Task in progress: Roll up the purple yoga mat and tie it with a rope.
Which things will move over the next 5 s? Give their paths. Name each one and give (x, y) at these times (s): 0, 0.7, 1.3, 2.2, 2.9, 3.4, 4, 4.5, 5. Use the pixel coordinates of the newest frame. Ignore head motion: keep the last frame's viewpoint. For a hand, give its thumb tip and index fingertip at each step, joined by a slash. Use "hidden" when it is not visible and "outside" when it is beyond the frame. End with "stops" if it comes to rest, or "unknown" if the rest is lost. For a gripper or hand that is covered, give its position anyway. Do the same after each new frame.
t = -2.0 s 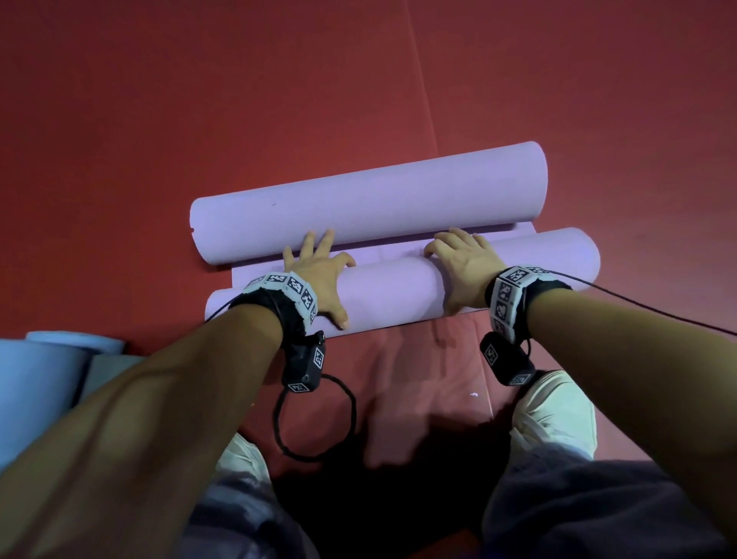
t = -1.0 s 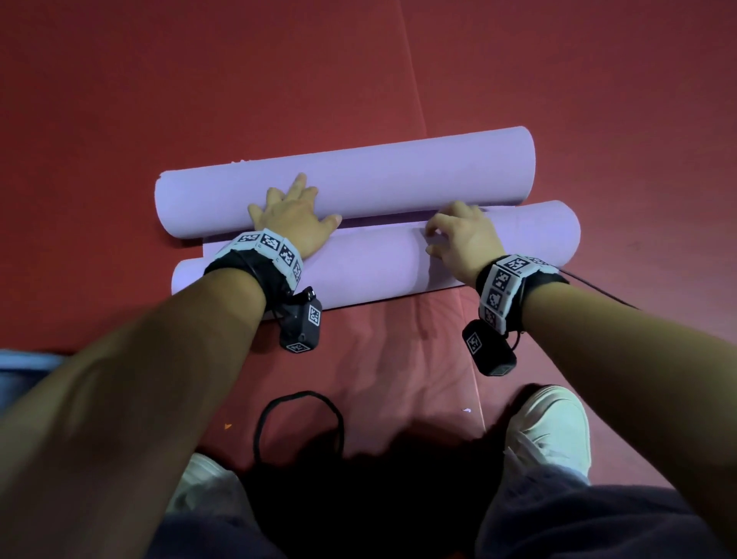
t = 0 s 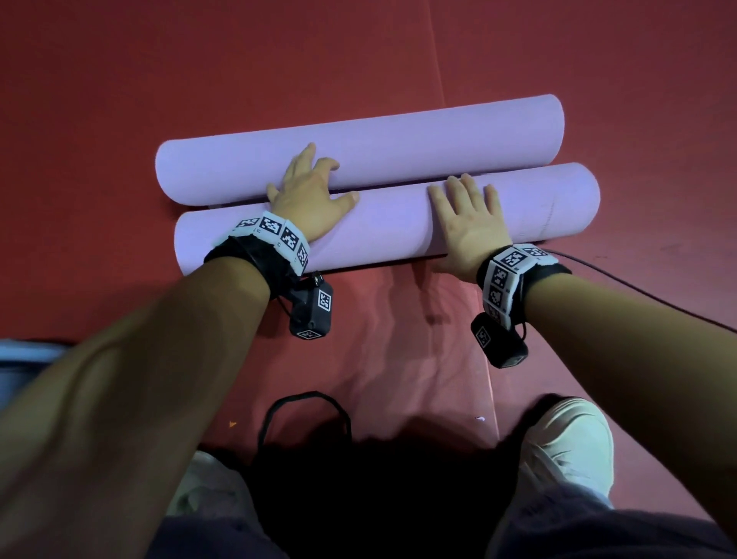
purple yoga mat: (382, 188) (378, 185) (392, 254) (395, 258) (389, 238) (389, 230) stops
left hand: (354, 193)/(335, 167) (323, 265)/(335, 185) (328, 333)/(345, 247) (361, 246)/(342, 209) (359, 227)/(340, 190) (362, 228)/(341, 183) (363, 238)/(337, 176) (362, 241)/(340, 173) (364, 244)/(345, 173)
right hand: (436, 264)/(439, 186) (445, 245)/(434, 179) (457, 322)/(446, 253) (452, 315)/(434, 248) (446, 238)/(452, 231) (447, 260)/(449, 216) (456, 249)/(445, 212) (444, 261)/(449, 207) (440, 262)/(445, 192)

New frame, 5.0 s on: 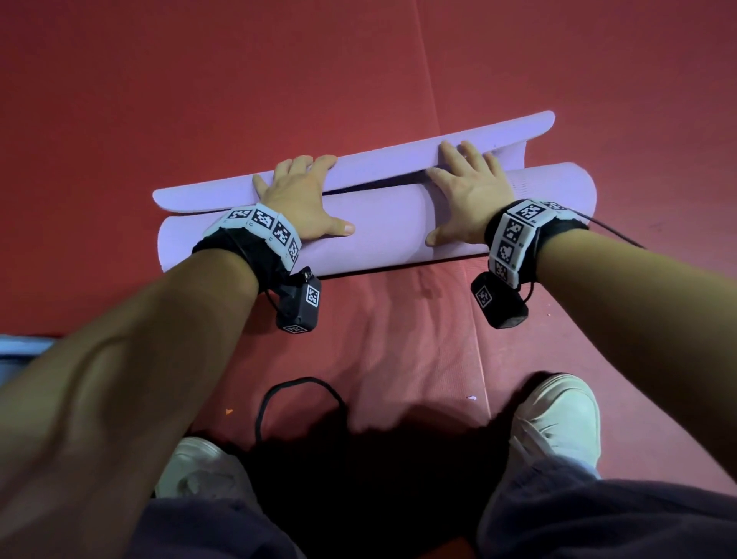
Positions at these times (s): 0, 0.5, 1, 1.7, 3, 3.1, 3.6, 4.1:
purple yoga mat: (375, 210) (375, 210) (375, 212) (374, 213) (285, 248) (286, 249) (289, 248) (295, 245)
black rope loop: (301, 417) (301, 417) (301, 417) (301, 417) (301, 417) (301, 417) (307, 405) (332, 324)
left hand: (352, 229)/(331, 158) (351, 218)/(334, 167) (358, 234)/(338, 185) (347, 244)/(333, 184) (265, 305)/(258, 214) (265, 303)/(261, 214) (267, 304)/(261, 216) (283, 296)/(273, 217)
right hand: (428, 245)/(431, 175) (427, 236)/(436, 171) (427, 225)/(432, 155) (419, 254)/(418, 169) (300, 353)/(296, 345) (302, 373)/(295, 365) (312, 369)/(293, 365) (356, 293)/(337, 283)

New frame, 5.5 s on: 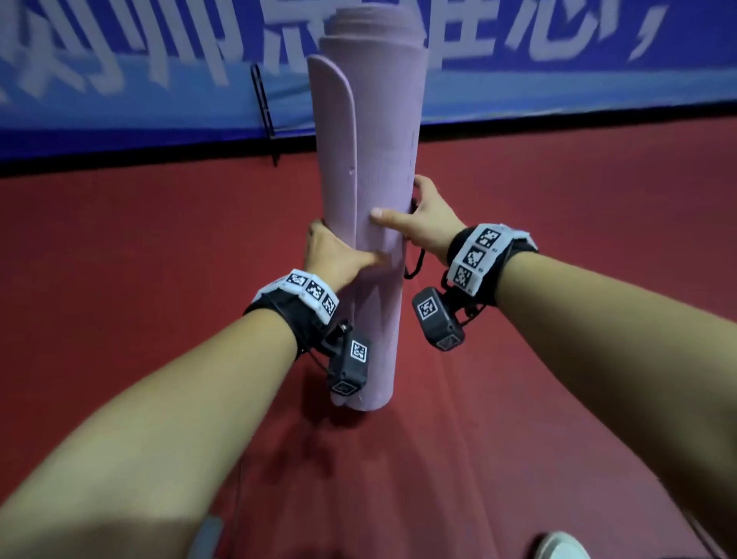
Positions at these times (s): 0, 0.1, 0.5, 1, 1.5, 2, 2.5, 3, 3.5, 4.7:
purple yoga mat: (368, 213) (365, 200) (354, 247) (364, 259) (363, 256) (364, 263) (359, 266) (364, 267) (372, 267) (359, 267)
black rope loop: (415, 248) (415, 240) (401, 276) (418, 253) (423, 222) (412, 226) (406, 224) (419, 202) (393, 129) (349, 142)
left hand: (392, 254)/(335, 227) (382, 241)/(329, 205) (350, 221)/(331, 215) (375, 230)/(319, 158) (368, 167)/(325, 116) (361, 176)/(342, 152) (355, 176)/(338, 150) (374, 183)/(350, 160) (359, 156)/(363, 163) (330, 140)/(308, 146)
right hand: (372, 213)/(402, 182) (370, 209)/(402, 173) (361, 266)/(382, 221) (387, 214)/(391, 182) (401, 177)/(399, 117) (371, 186)/(378, 140) (382, 173)/(375, 142) (430, 164)/(411, 132) (399, 119)/(387, 103) (404, 161)/(393, 150)

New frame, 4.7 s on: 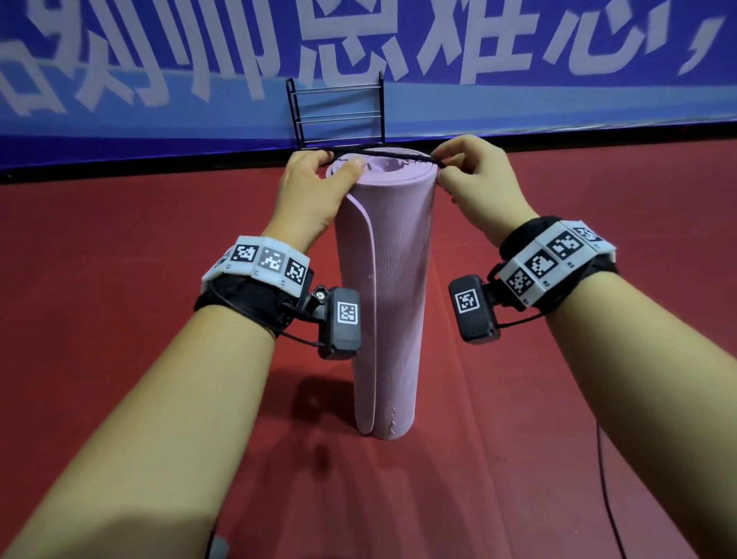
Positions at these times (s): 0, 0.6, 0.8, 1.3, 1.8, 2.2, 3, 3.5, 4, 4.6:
black rope loop: (382, 153) (394, 158) (388, 161) (375, 172) (374, 199) (379, 206) (383, 222) (381, 225) (380, 221) (380, 239)
left hand: (362, 151)/(337, 157) (355, 171)/(343, 162) (337, 162)/(347, 170) (338, 167)/(332, 168) (326, 209)/(317, 199) (316, 210)/(336, 184) (330, 216)/(350, 187) (330, 216)/(358, 186) (332, 209)/(354, 192) (327, 238)/(351, 216)
right hand: (441, 174)/(429, 163) (410, 183)/(435, 160) (406, 194)/(427, 180) (403, 208)/(410, 203) (413, 221)/(415, 221) (425, 215)/(425, 217) (435, 184)/(442, 194) (423, 178)/(427, 183) (427, 186)/(433, 192) (424, 233)/(430, 237)

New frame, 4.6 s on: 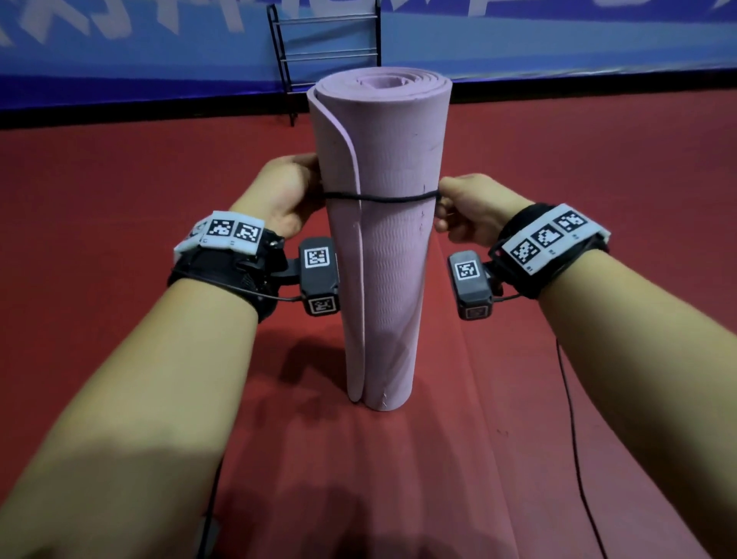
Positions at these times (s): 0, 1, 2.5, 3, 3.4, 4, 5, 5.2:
purple yoga mat: (380, 235) (380, 235) (369, 166) hidden hidden outside outside outside
black rope loop: (382, 198) (382, 308) (374, 226) outside hidden outside outside outside
left hand: (316, 196)/(346, 168) (332, 300)/(342, 280) (383, 221)/(340, 192) outside unknown
right hand: (436, 190)/(444, 196) (428, 287)/(424, 296) (384, 228)/(399, 183) outside unknown

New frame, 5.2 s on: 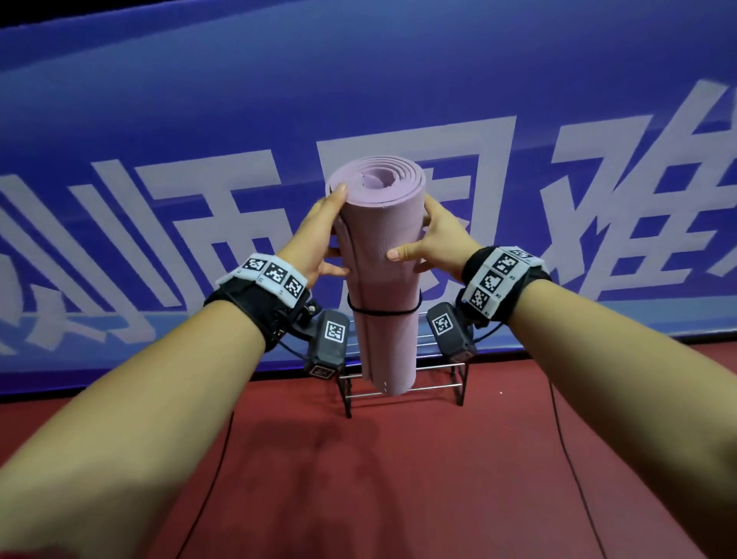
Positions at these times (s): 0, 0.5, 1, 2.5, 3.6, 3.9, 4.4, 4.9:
purple yoga mat: (383, 277) (358, 253) (355, 269) (371, 354) (362, 351) stops
black rope loop: (385, 311) (352, 272) (348, 281) hidden (349, 362) stops
left hand: (347, 185)/(351, 199) (327, 190)/(324, 195) (324, 210)/(321, 214) (340, 314)/(343, 317) (326, 327)/(333, 321) (326, 314)/(329, 308) (316, 295)/(313, 282) (275, 356)/(273, 332)
right hand: (388, 254)/(402, 204) (350, 228)/(360, 197) (344, 237)/(350, 212) (348, 314)/(363, 312) (345, 315)/(348, 318) (341, 296)/(354, 299) (342, 286)/(356, 281) (324, 348)/(344, 326)

